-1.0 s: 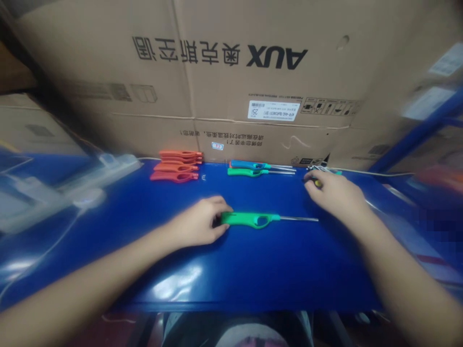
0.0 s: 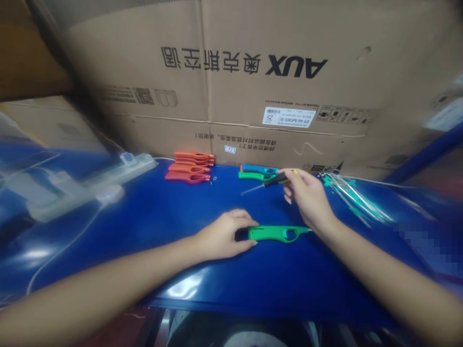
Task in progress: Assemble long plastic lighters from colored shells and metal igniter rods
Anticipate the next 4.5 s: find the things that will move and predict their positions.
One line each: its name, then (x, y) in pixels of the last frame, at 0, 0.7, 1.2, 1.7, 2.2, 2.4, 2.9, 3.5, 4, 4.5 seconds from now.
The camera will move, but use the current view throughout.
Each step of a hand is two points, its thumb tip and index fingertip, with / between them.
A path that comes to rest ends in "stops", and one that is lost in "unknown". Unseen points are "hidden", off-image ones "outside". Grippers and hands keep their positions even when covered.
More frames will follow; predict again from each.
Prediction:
black and yellow screwdriver: (270, 182) (285, 204) (287, 204) (292, 203) (303, 209) (302, 211) (297, 210) (292, 214) (289, 215) (294, 211)
left hand: (256, 244)/(263, 228) (257, 233)/(258, 217) (258, 232)/(259, 231) (257, 231)/(258, 232) (260, 242)/(259, 241) (262, 247)/(261, 243) (259, 249)/(267, 225) (258, 246)/(267, 226) (259, 246)/(268, 228) (263, 247)/(273, 228)
right hand: (283, 169)/(278, 174) (291, 188)/(290, 191) (293, 189)/(293, 191) (295, 187)/(296, 188) (288, 213)/(302, 193) (285, 222)/(298, 189) (282, 218)/(297, 187) (279, 226)/(296, 193) (278, 227)/(285, 193) (276, 208)/(271, 192)

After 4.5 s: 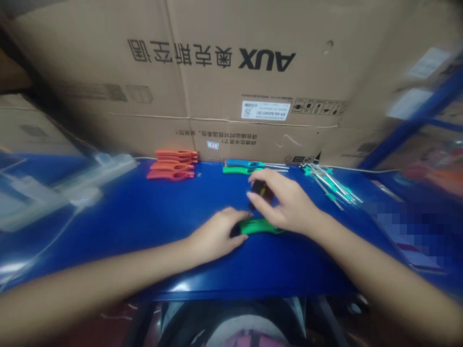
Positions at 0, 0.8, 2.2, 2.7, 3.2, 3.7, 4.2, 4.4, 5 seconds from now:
green long lighter: (263, 227) (273, 223) (268, 224) (271, 223) (268, 225) (267, 225) (271, 224) (266, 225) (270, 224)
black and yellow screwdriver: (257, 196) (264, 196) (267, 200) (264, 199) (265, 198) (268, 200) (264, 199) (268, 200) (261, 196)
left hand: (246, 236)/(255, 218) (257, 239)/(263, 223) stops
right hand: (251, 197)/(246, 183) (271, 186)/(253, 171) (262, 201)/(255, 185) (270, 192)/(251, 184) (263, 199)/(253, 188) (261, 205)/(255, 191) (269, 198)/(251, 187) (259, 206)/(252, 192) (264, 199)/(249, 178)

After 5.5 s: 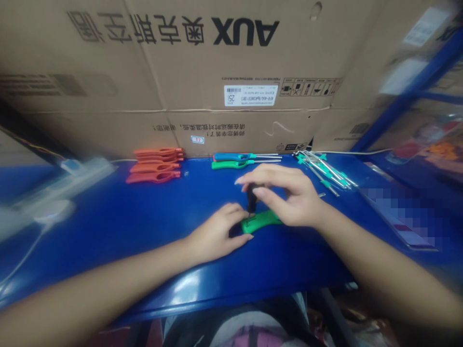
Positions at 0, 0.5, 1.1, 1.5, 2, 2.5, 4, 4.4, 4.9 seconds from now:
green long lighter: (265, 219) (259, 223) (264, 221) (264, 221) (256, 224) (261, 221) (249, 182) (238, 163) (239, 161)
black and yellow screwdriver: (252, 199) (258, 200) (258, 198) (261, 211) (254, 201) (253, 204) (303, 180) (300, 176) (298, 179)
left hand: (252, 237)/(256, 218) (253, 237)/(254, 222) (252, 237)/(254, 221) (253, 237)/(257, 221) (252, 236)/(254, 224) (253, 236)/(254, 227) (229, 187)/(231, 182) (222, 167)/(223, 161) (226, 164)/(226, 158)
right hand: (255, 191)/(239, 184) (247, 206)/(243, 197) (248, 207)/(241, 191) (250, 206)/(250, 204) (246, 212)/(238, 195) (253, 207)/(241, 204) (307, 188)/(298, 182) (302, 186)/(296, 182) (295, 186)/(293, 180)

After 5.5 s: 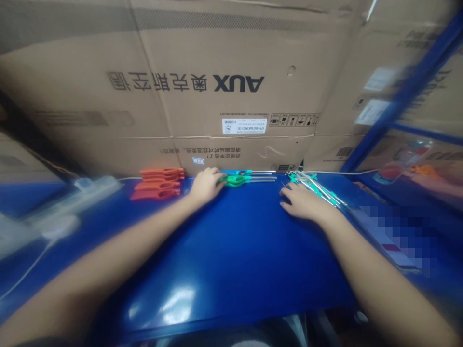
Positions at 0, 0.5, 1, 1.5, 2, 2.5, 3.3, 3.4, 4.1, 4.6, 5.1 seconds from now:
red lighter shell half: (155, 193) (155, 193) (166, 194) (202, 232) (227, 223) (230, 222) stops
red lighter shell half: (155, 196) (155, 196) (166, 197) (204, 236) (227, 228) (230, 226) (239, 244) (234, 244) (230, 242) (229, 238) (230, 236)
left hand: (224, 182)/(225, 177) (197, 196)/(199, 192) (169, 200)/(164, 205) (226, 240)/(226, 236) (219, 232)/(224, 217) (219, 232)/(224, 217) (214, 230)/(223, 215) (214, 230)/(223, 215) (219, 241)/(229, 231) (218, 237)/(229, 229) (217, 233)/(228, 227)
right hand: (282, 203)/(282, 198) (265, 208)/(262, 205) (260, 213)/(255, 208) (239, 245)/(227, 236) (249, 233)/(252, 230) (252, 229)/(254, 226) (253, 224)/(257, 227) (251, 231)/(259, 232) (248, 230)/(245, 228) (248, 229)/(242, 228) (247, 222)/(242, 218)

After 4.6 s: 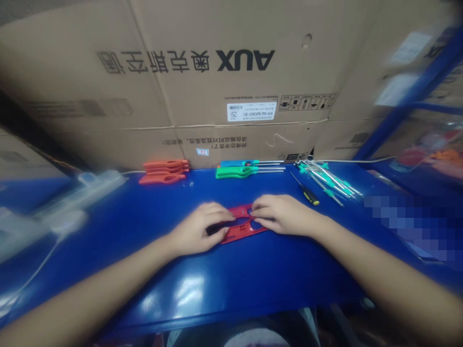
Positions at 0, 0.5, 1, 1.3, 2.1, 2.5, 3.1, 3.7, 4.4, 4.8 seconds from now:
red lighter shell half: (239, 211) (238, 211) (228, 209) stops
red lighter shell half: (240, 231) (241, 229) (230, 228) stops
metal igniter rod: hidden hidden hidden (315, 170) (296, 166) (253, 200) (251, 206) (247, 209) stops
left hand: (227, 230)/(238, 221) (226, 226)/(237, 219) (231, 238)/(240, 224) (227, 236)/(237, 224) (214, 235)/(227, 226) (222, 228)/(225, 214) (216, 217)/(210, 220) (215, 218)/(224, 209) (216, 217)/(225, 210) (217, 219)/(228, 211)
right hand: (257, 221)/(251, 220) (256, 214)/(250, 210) (318, 186)/(319, 184) (314, 181)/(317, 179) (289, 168)/(294, 174) (255, 203)/(259, 210) (252, 210)/(258, 215) (256, 213)/(239, 208) (259, 213)/(242, 210) (261, 211)/(241, 206)

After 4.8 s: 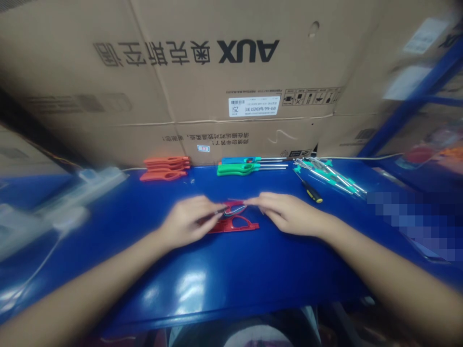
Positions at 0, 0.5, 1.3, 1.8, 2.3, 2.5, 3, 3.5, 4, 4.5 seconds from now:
metal igniter rod: (247, 204) (252, 205) (251, 213) (253, 223) stops
left hand: (218, 217)/(229, 208) (221, 223)/(232, 218) (218, 223)/(229, 217) (220, 231)/(230, 229) (219, 231)/(229, 229) (219, 232)/(228, 230) (221, 232)/(230, 230) (221, 231)/(231, 229) stops
right hand: (263, 209)/(243, 204) (259, 209)/(254, 206) (263, 215)/(247, 214) (263, 224)/(259, 226) (264, 224)/(258, 228) (263, 223)/(254, 226) (262, 226)/(254, 232) (264, 224)/(256, 229) (261, 225)/(258, 226) (264, 224)/(263, 226)

